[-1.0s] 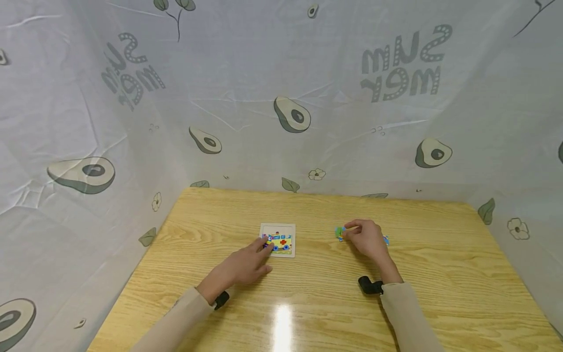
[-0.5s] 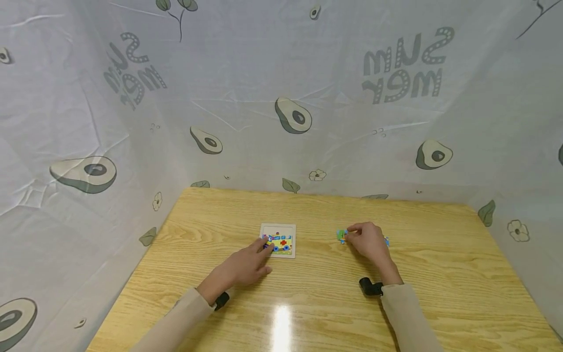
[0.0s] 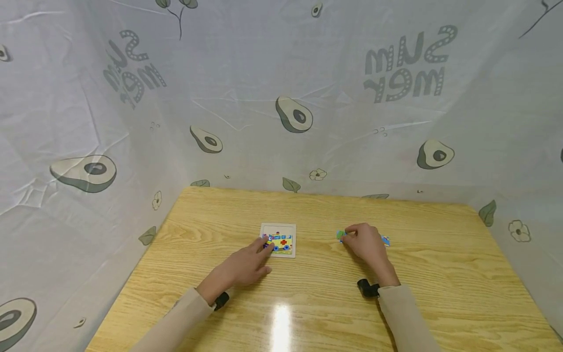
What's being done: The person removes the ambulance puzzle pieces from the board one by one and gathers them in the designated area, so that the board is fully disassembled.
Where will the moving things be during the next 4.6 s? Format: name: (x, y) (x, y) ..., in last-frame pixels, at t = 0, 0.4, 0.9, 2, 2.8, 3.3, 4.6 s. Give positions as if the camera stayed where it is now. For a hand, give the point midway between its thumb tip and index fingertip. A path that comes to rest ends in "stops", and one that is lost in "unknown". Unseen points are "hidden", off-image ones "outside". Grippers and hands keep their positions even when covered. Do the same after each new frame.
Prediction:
right hand: (348, 235) (349, 235) (349, 235) (321, 232) (298, 233) (292, 238) (295, 242)

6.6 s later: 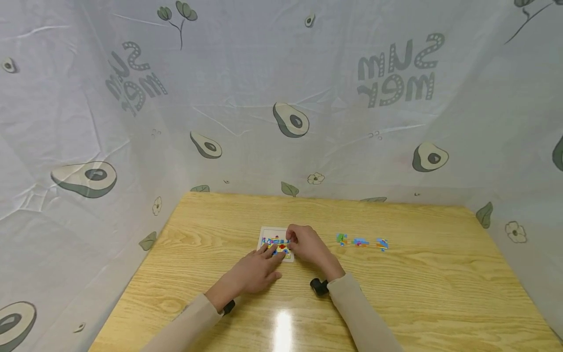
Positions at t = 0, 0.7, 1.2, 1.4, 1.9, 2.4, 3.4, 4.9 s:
red cross puzzle piece: (284, 244) (299, 226) (324, 228) (334, 230) (362, 239) (379, 256) (387, 260) (384, 261)
right hand: (294, 242) (307, 225) (334, 227) (345, 229) (374, 236) (390, 254) (397, 256) (395, 261)

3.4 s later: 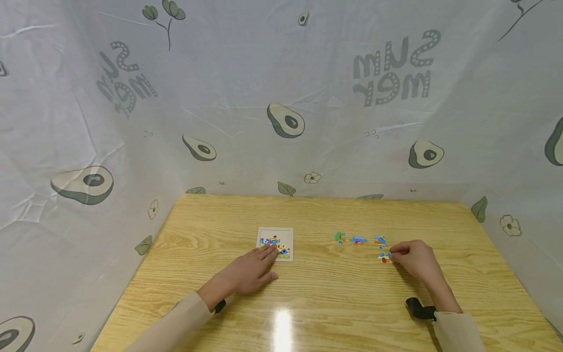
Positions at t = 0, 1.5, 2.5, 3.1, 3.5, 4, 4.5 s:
right hand: (395, 253) (393, 257) (320, 238) (286, 245) (283, 244) stops

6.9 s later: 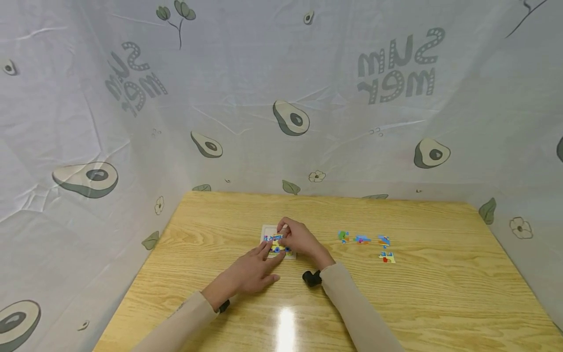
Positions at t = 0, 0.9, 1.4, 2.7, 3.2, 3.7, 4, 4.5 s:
yellow and blue puzzle piece with red siren: (277, 241) (288, 229) (300, 226) (362, 249) (364, 255) stops
right hand: (284, 237) (295, 228) (308, 224) (372, 246) (374, 252) stops

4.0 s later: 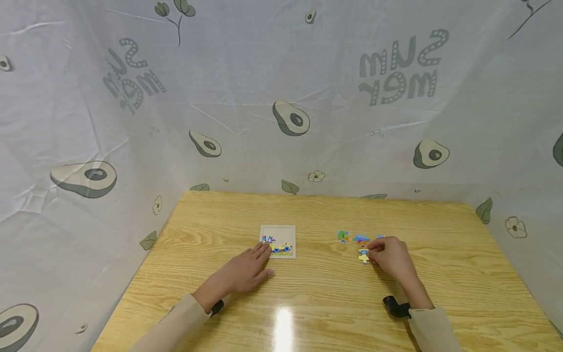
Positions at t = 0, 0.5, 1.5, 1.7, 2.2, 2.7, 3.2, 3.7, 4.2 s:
right hand: (373, 252) (374, 251) (370, 255) (370, 255) (368, 250) (334, 238) (300, 237) (282, 238) (276, 241)

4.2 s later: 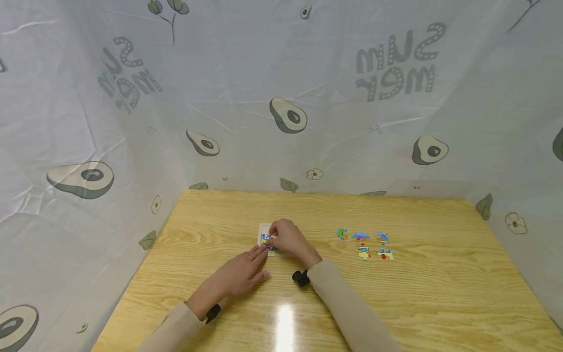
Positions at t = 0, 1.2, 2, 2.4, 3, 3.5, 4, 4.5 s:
ambulance windshield puzzle piece: (266, 239) (268, 238) (273, 236) (287, 233) (317, 237) (336, 242) (344, 245) (344, 246)
right hand: (275, 239) (274, 239) (283, 236) (297, 232) (328, 236) (347, 240) (353, 245) (353, 245)

